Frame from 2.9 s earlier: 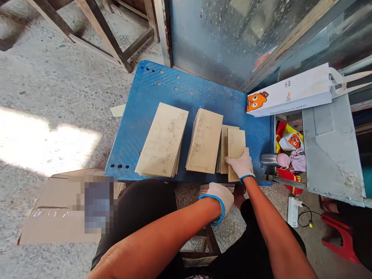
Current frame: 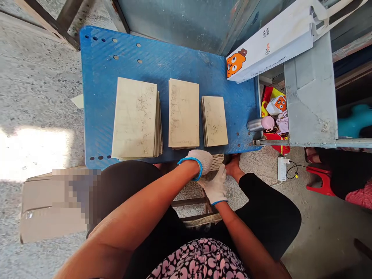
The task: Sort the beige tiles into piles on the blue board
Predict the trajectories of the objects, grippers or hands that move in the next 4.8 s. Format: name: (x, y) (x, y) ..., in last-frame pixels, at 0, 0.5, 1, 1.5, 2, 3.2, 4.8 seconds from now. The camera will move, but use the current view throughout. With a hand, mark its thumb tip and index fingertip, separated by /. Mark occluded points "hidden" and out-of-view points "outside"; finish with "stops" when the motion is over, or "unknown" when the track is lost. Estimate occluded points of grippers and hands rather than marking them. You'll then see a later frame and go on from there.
beige tile: hidden hidden (224, 170) (232, 149) (222, 130) (215, 119) (215, 119)
left hand: (206, 168)/(207, 162) (204, 176)/(205, 170) (207, 174)/(206, 171) (221, 153)/(220, 157) (217, 136)/(212, 141) (216, 159)/(211, 154) (214, 173)/(216, 172)

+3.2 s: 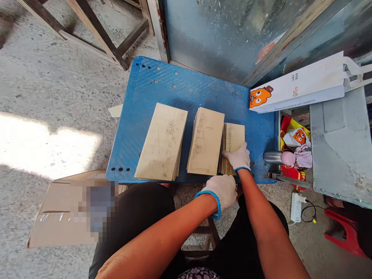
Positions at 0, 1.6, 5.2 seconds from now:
beige tile: (235, 147) (235, 147) (246, 151)
left hand: (234, 194)/(229, 186) (230, 208)/(231, 206) (236, 205)/(229, 208)
right hand: (224, 154)/(243, 145) (223, 160)/(247, 148) (261, 170)/(258, 162)

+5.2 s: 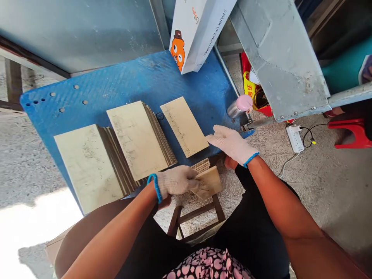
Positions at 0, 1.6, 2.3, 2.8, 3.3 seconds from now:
beige tile: (208, 183) (176, 128) (173, 128) (171, 128) (157, 133)
right hand: (207, 138)/(210, 128) (175, 134)/(199, 108) (174, 133)/(196, 110) (174, 132)/(193, 111) (181, 111)/(185, 111)

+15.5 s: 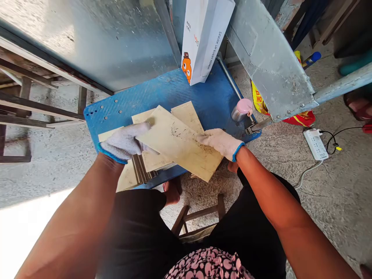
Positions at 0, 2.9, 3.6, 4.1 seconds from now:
beige tile: (180, 143) (204, 125) stops
left hand: (145, 124)/(159, 125) (200, 146)/(179, 134) (203, 189)/(197, 173) (203, 193)/(203, 182)
right hand: (193, 138)/(194, 142) (219, 108)/(219, 115) (218, 111)/(218, 118) (216, 113)/(216, 118)

